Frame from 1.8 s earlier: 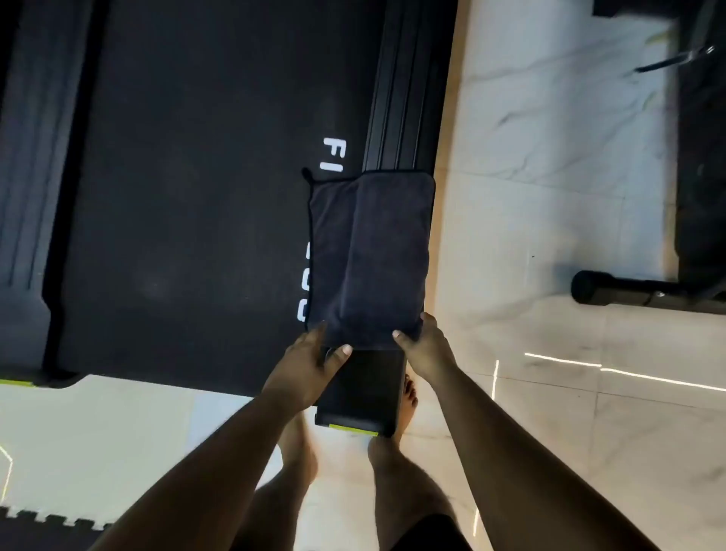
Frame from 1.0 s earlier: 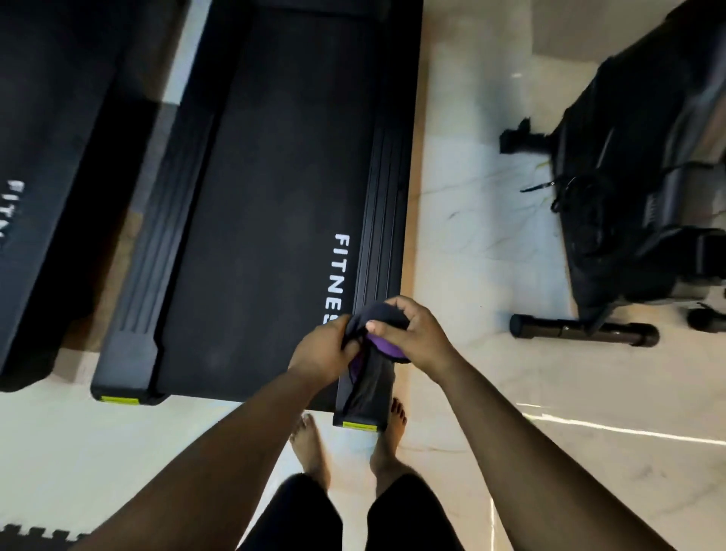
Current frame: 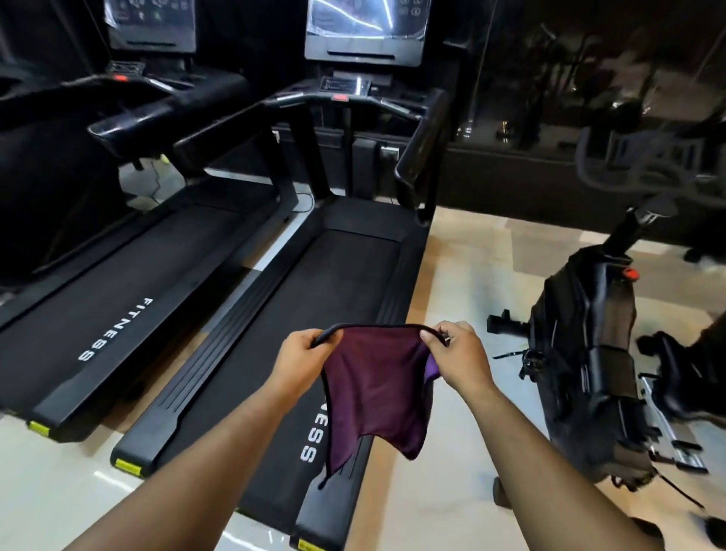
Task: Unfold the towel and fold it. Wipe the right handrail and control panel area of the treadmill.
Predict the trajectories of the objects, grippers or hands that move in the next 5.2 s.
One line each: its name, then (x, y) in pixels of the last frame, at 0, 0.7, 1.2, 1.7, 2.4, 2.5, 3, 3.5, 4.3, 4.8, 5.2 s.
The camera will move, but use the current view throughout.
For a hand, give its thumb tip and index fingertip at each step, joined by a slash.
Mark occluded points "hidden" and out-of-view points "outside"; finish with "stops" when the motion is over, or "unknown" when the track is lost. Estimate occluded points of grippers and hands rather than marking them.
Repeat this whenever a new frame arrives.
dark grey and purple towel: (378, 386) (380, 393) (410, 344) (476, 269) (457, 278) (456, 273) (446, 207) (408, 159) (422, 168) (414, 151) (415, 154)
left hand: (341, 331)/(324, 355) (398, 352)/(393, 315) (413, 286)/(421, 282) (452, 232)/(453, 228) (450, 257)/(441, 258) (440, 248)/(419, 245) (433, 192)/(422, 193) (399, 159)/(391, 157) (415, 144)/(402, 141) (414, 144)/(395, 139) (415, 144)/(395, 139)
right hand: (424, 331)/(429, 346) (391, 321)/(384, 332) (445, 294)/(444, 286) (494, 236)/(501, 213) (476, 270)/(474, 249) (472, 255)/(477, 243) (456, 192)/(460, 181) (406, 159)/(403, 152) (416, 171)/(423, 165) (410, 153)/(412, 142) (411, 159)/(411, 148)

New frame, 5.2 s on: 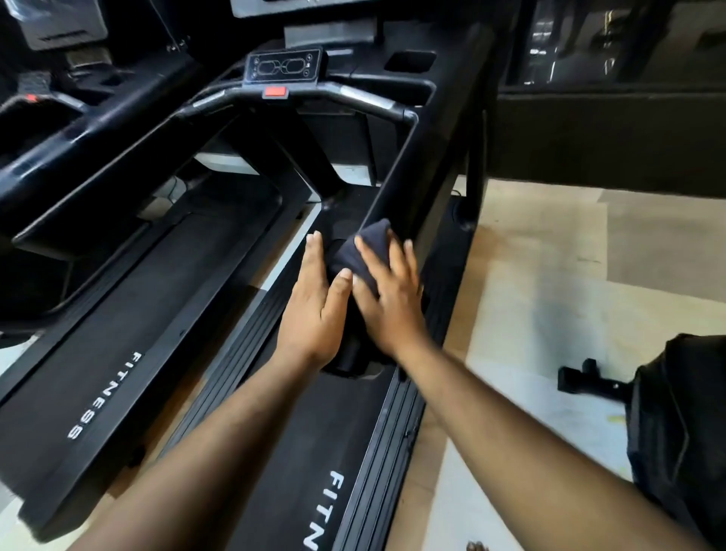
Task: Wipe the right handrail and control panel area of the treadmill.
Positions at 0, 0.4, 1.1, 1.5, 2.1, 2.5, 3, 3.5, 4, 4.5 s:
dark grey and purple towel: (368, 255) (376, 277) (403, 274) (381, 205) (375, 244) (383, 221) (404, 227) (399, 199) (412, 163) (435, 163)
left hand: (342, 272)/(315, 235) (348, 273)/(323, 236) (369, 285)/(342, 242) (372, 281)/(337, 241) (375, 281)/(327, 239) (379, 279)/(337, 237) (397, 260)/(355, 217) (412, 232)/(356, 182) (429, 222)/(381, 164) (430, 219)/(383, 172)
right hand: (356, 275)/(362, 237) (353, 304)/(372, 265) (413, 271)/(428, 256) (377, 212)/(383, 183) (359, 267)/(369, 233) (375, 238)/(386, 210) (394, 235)/(413, 212) (387, 223)/(384, 196) (397, 182)/(392, 157) (433, 175)/(438, 157)

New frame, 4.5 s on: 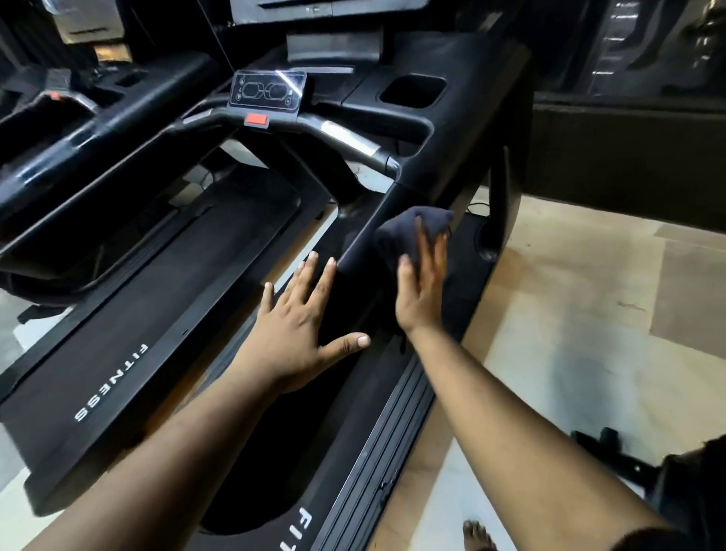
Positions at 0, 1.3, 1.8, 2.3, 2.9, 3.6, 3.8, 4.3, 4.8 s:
dark grey and purple towel: (410, 236) (370, 253) (409, 171) (436, 131) (432, 134) (453, 103) (474, 83) (488, 136) (465, 117)
left hand: (368, 336)/(330, 257) (356, 329)/(318, 247) (414, 232)/(361, 175) (427, 231)/(383, 169) (434, 209)/(391, 156) (468, 150)/(417, 107) stops
right hand: (403, 254)/(418, 226) (356, 277)/(370, 235) (406, 189)/(405, 156) (419, 144)/(424, 119) (418, 150)/(428, 126) (450, 120)/(442, 93) (464, 100)/(473, 78) (471, 142)/(490, 130) (452, 131)/(465, 107)

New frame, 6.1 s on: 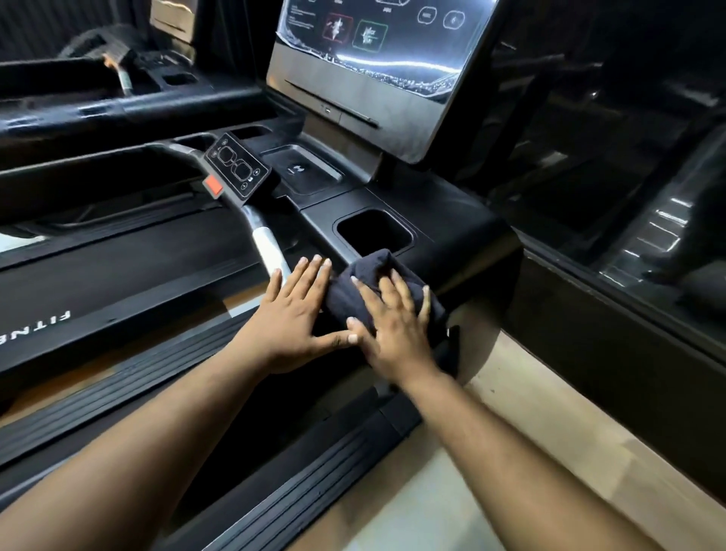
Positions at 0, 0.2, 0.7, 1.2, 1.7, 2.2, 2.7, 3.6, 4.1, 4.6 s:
dark grey and purple towel: (375, 290) (411, 260) (382, 274) (362, 253) (354, 238) (410, 231) (411, 241) (363, 299) (318, 345) (293, 412)
left hand: (357, 337)/(326, 258) (355, 336)/(324, 260) (353, 328)/(320, 258) (357, 336)/(319, 257) (356, 321)/(308, 254) (355, 322)/(309, 256) (356, 322)/(311, 256) (273, 403)/(250, 308) (260, 439)/(239, 334) (245, 461)/(242, 344)
right hand: (351, 321)/(358, 284) (396, 278)/(413, 251) (351, 288)/(374, 255) (329, 259)/(333, 219) (316, 259)/(313, 222) (387, 237)/(397, 211) (384, 248)/(401, 220) (334, 319)/(360, 288) (284, 368)/(316, 327) (246, 438)/(312, 403)

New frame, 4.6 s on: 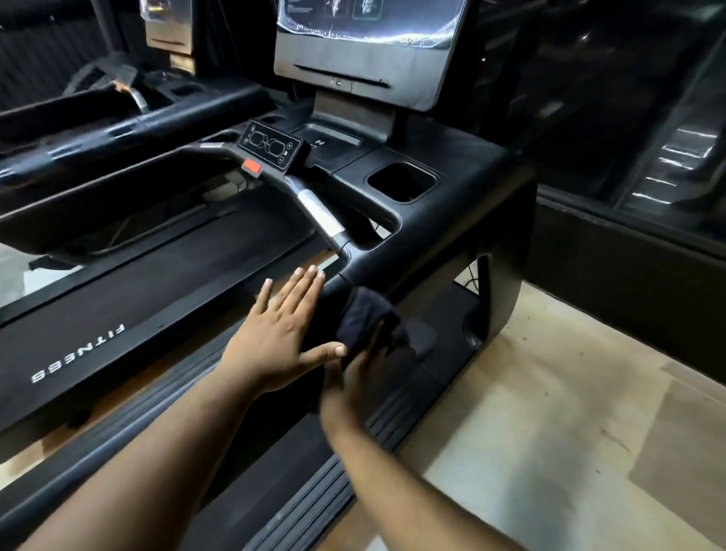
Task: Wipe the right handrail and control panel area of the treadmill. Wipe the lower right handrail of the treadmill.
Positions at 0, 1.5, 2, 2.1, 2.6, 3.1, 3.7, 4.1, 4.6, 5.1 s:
dark grey and purple towel: (368, 323) (154, 429) outside (63, 523) (221, 454) (218, 416) outside outside outside outside
left hand: (345, 346)/(319, 272) outside/(75, 416) outside outside/(7, 460) outside/(92, 451) outside/(69, 453) outside outside outside outside
right hand: (338, 338)/(379, 321) (129, 486)/(157, 399) outside/(17, 516) outside/(67, 488) (194, 467)/(263, 441) (187, 412)/(248, 387) outside outside outside/(28, 283) outside/(23, 254)

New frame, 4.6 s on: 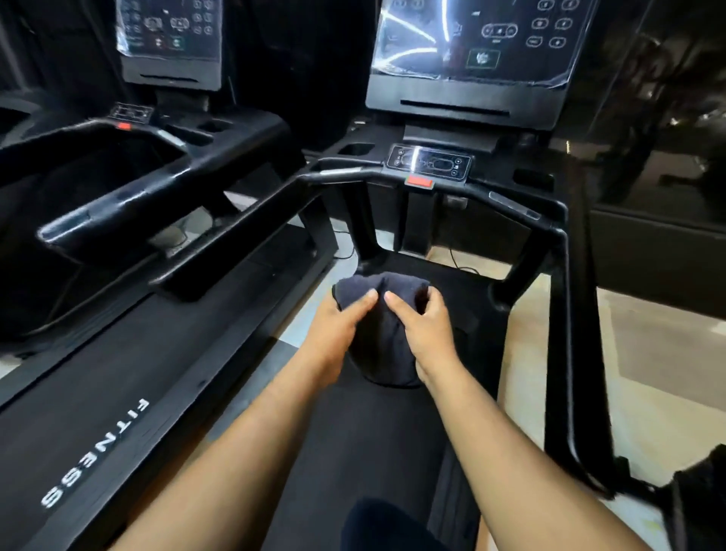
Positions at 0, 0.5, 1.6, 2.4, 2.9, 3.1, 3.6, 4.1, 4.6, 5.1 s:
dark grey and purple towel: (382, 326) (391, 282) (548, 406) (535, 351) (536, 407) (542, 355) (548, 338) (548, 338) (535, 377) (546, 333)
left hand: (376, 291)/(367, 287) (381, 238)/(380, 247) (540, 366)/(553, 357) (563, 349)/(583, 353) (555, 317)/(590, 303) (558, 308)/(594, 287) (548, 286)/(580, 266) (557, 303)/(593, 280) (554, 299)/(588, 276) (550, 286)/(581, 260)
right hand: (387, 295)/(405, 290) (401, 264)/(429, 259) (567, 421)/(621, 450) (528, 369)/(571, 355) (538, 443)/(551, 407) (542, 382)/(550, 340) (547, 362)/(563, 326) (523, 353)/(563, 324) (530, 399)/(547, 361) (544, 353)/(555, 318)

